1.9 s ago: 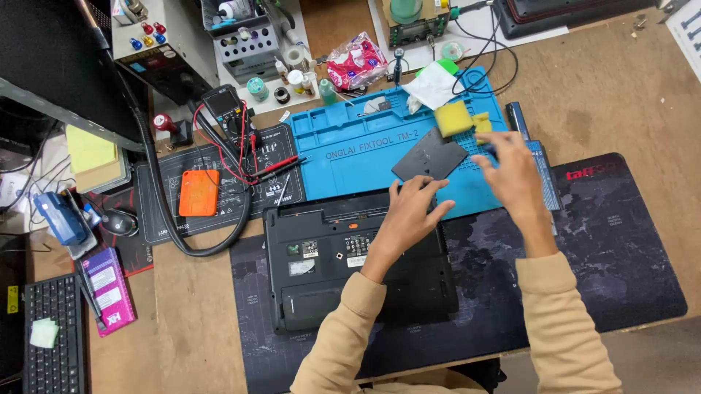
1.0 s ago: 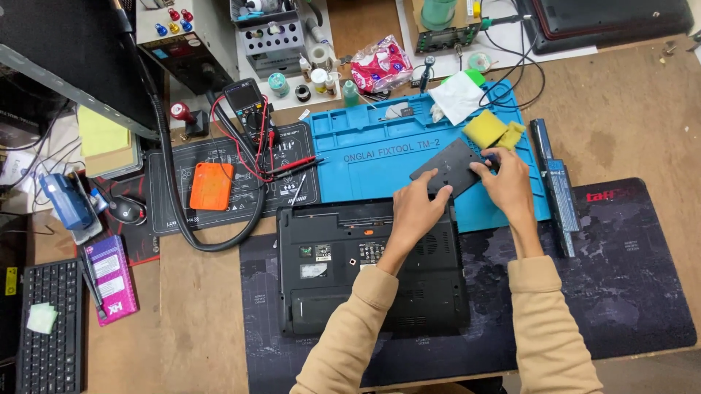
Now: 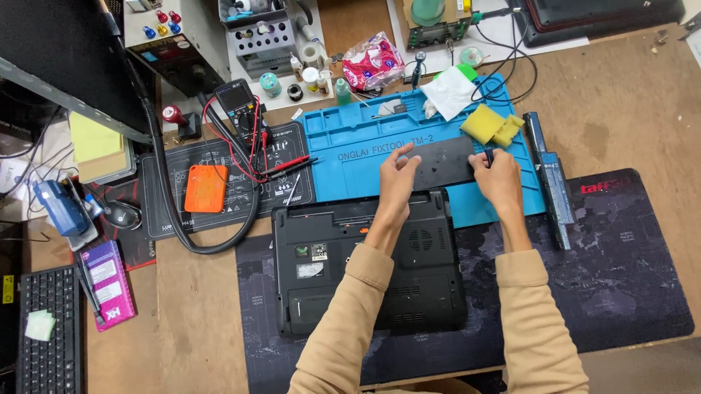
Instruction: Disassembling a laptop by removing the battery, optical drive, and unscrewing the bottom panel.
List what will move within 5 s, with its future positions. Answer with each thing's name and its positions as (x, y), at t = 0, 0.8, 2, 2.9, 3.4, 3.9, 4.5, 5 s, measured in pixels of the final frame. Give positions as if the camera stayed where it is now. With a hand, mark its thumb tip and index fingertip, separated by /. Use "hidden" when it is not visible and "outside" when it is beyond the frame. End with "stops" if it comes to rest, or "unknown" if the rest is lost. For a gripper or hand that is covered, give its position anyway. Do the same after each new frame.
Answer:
black laptop: (369, 266) (369, 266) (369, 266) (369, 266) (370, 266) (369, 266) (412, 254) (395, 247)
dark rectangular cover panel: (440, 163) (386, 141) (448, 114) stops
dark blue screwdriver: (489, 158) (443, 140) (513, 126) (460, 214) (455, 260) (461, 259) (499, 291) (487, 275)
yellow rectangular sponge: (482, 124) (482, 124) (502, 115) (504, 127) stops
white wipe: (448, 93) (448, 93) (485, 67) stops
left hand: (417, 157)/(412, 144) (362, 155)/(366, 146) (420, 128)/(419, 122) (436, 123)/(425, 117) (297, 249)/(282, 231) (285, 265)/(269, 250) (343, 199)/(337, 182) (330, 195)/(317, 177)
right hand: (473, 157)/(480, 163) (421, 135)/(418, 133) (495, 133)/(508, 110) (438, 211)/(447, 187) (432, 257)/(457, 246) (436, 248)/(459, 250) (477, 277)/(491, 307) (459, 269)/(487, 297)

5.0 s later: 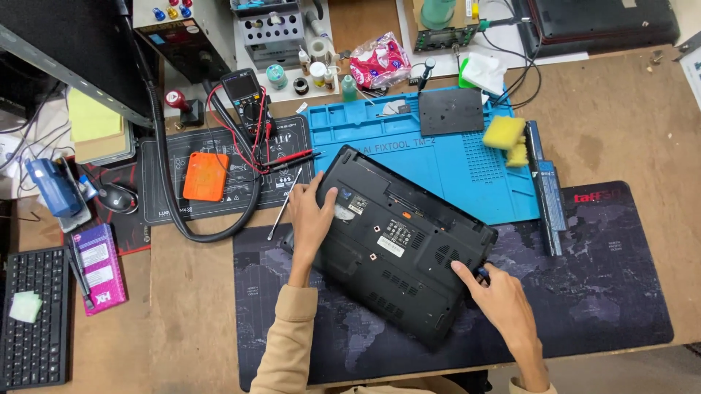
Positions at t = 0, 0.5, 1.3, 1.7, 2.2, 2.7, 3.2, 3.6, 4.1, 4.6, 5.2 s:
dark blue screwdriver: (483, 274) (466, 232) (403, 231) (382, 228) (383, 225) (378, 218) (376, 217) (377, 218) (379, 219) (407, 210) (411, 217)
left hand: (332, 189)/(320, 171) (333, 194)/(321, 177) (347, 228)/(344, 200) (381, 230)/(394, 233) (392, 229)/(399, 216) (387, 223)/(389, 222) (391, 222)/(384, 222) (384, 225)/(378, 222) (387, 227)/(378, 218) (368, 231)/(373, 218) (371, 224)/(365, 226)
right hand: (457, 267)/(482, 295) (444, 221)/(449, 196) (376, 227)/(398, 219) (376, 229)/(380, 226) (388, 223)/(386, 217) (373, 228)/(382, 220) (364, 230)/(381, 220) (373, 228)/(383, 219) (378, 227)/(387, 215) (415, 214)/(425, 198) (411, 222)/(408, 203)

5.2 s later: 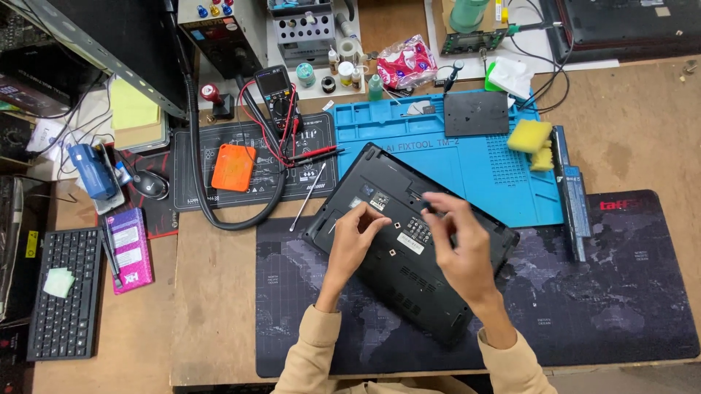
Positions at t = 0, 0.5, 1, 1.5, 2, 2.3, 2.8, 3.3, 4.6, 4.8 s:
black laptop: (412, 241) (412, 241) (412, 241) (412, 241) (412, 241) (412, 241) (412, 241) (413, 237) (450, 252) (451, 254)
dark blue screwdriver: (432, 209) (442, 247) (442, 246) (443, 249) (444, 248) (450, 258) (451, 260) (513, 264) (568, 300) (560, 287)
silver optical drive: hidden hidden hidden hidden hidden hidden (350, 161) (349, 162) (385, 176) (383, 178)
left hand: (390, 217)/(384, 219) (366, 140)/(363, 136) (359, 106)/(365, 105) (345, 161)/(350, 155) (335, 181)/(340, 174) (335, 184)/(339, 179) (335, 186)/(335, 176) (343, 176)/(338, 174) (379, 191)/(375, 198) (377, 192)/(374, 196)
right hand: (431, 215)/(429, 195) (407, 233)/(385, 219) (413, 233)/(386, 216) (404, 230)/(387, 216) (400, 228)/(393, 216) (407, 237)/(398, 225) (411, 239)/(402, 226) (487, 252)/(522, 244) (519, 249)/(553, 276) (505, 233)/(541, 222)

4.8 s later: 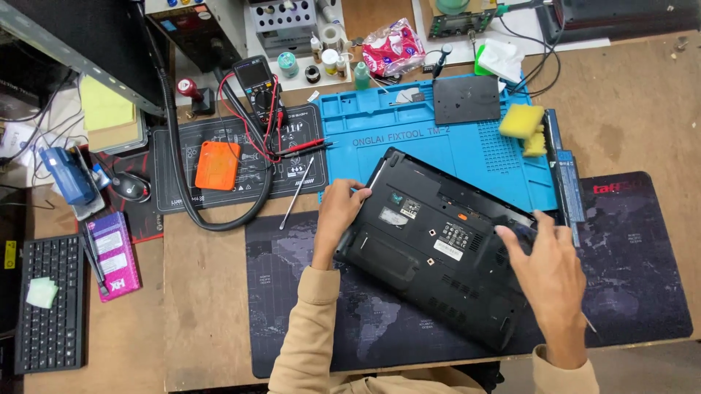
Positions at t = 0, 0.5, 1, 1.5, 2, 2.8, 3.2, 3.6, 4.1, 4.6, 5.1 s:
dark blue screwdriver: (559, 279) (444, 232) (349, 193) (360, 199) (332, 210) (232, 256) (235, 254) (352, 244) (457, 228) (551, 260) (542, 260)
silver optical drive: (375, 175) (356, 178) (333, 167) (317, 194) (281, 202) (188, 264) (188, 264) (182, 269) stops
left hand: (370, 189)/(367, 193) (333, 173)/(334, 174) (298, 159)/(305, 153) (304, 206)/(293, 165) (245, 202)/(251, 193) (164, 257)/(150, 257) (165, 257)/(144, 254) (206, 223)/(191, 212) (364, 207)/(362, 197) (376, 191)/(370, 195) (364, 198)/(362, 205)
right hand: (502, 227)/(537, 213) (355, 219)/(364, 183) (326, 221)/(340, 155) (327, 220)/(329, 185) (296, 218)/(308, 221) (210, 272)/(219, 258) (213, 269)/(218, 247) (315, 228)/(314, 213) (433, 226)/(445, 209) (516, 260)/(562, 245) (517, 253)/(542, 259)

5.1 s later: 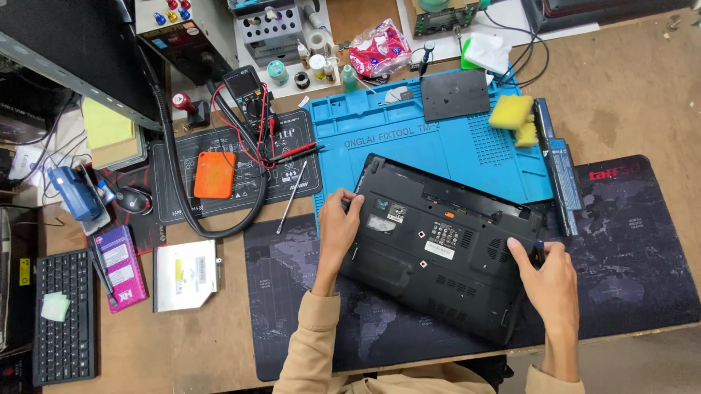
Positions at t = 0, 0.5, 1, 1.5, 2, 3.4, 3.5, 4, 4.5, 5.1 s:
black laptop: (440, 247) (423, 236) (423, 234) (423, 238) (417, 234) stops
dark blue screwdriver: (541, 250) (517, 197) (505, 167) (421, 146) (318, 190) (302, 194) (301, 195) (310, 194) (301, 194) (306, 191)
left hand: (359, 196)/(358, 204) (331, 224)/(330, 239) (347, 243)/(336, 264) (333, 226)/(332, 246) (318, 216)/(318, 224) (314, 192)/(308, 194) (323, 197)/(311, 184) (315, 199)/(321, 196) (319, 199)/(326, 191) (315, 197)/(320, 191)
right hand: (515, 243)/(543, 249) (488, 190)/(515, 210) (478, 167)/(511, 163) (412, 160)/(406, 134) (320, 190)/(323, 174) (290, 200)/(294, 190) (297, 192)/(296, 187) (299, 192)/(303, 186) (296, 193)/(293, 188) (302, 199)/(302, 191)

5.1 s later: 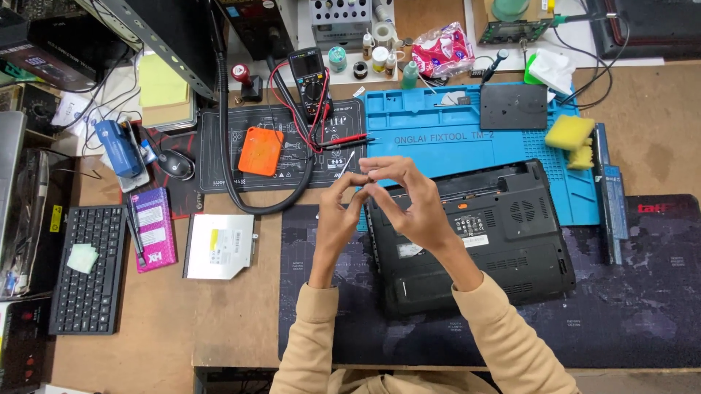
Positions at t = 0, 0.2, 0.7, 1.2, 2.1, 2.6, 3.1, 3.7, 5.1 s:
dark blue screwdriver: (367, 180) (370, 183) (362, 193) (364, 188) (330, 182) (337, 182) (322, 182) (323, 182) (555, 196)
left hand: (369, 187)/(375, 182) (379, 192)/(374, 180) (370, 191)/(375, 187) (373, 193)/(367, 191) (344, 184)/(346, 175) (341, 183)/(340, 175) (327, 181)/(326, 174) (329, 184)/(329, 175) (400, 226)/(360, 199)
right hand: (367, 186)/(371, 178) (375, 182)/(380, 182) (361, 199)/(359, 194) (362, 190)/(367, 188) (397, 170)/(391, 155) (394, 181)/(389, 171) (397, 114)/(394, 113) (392, 103)/(388, 100) (554, 222)/(543, 232)

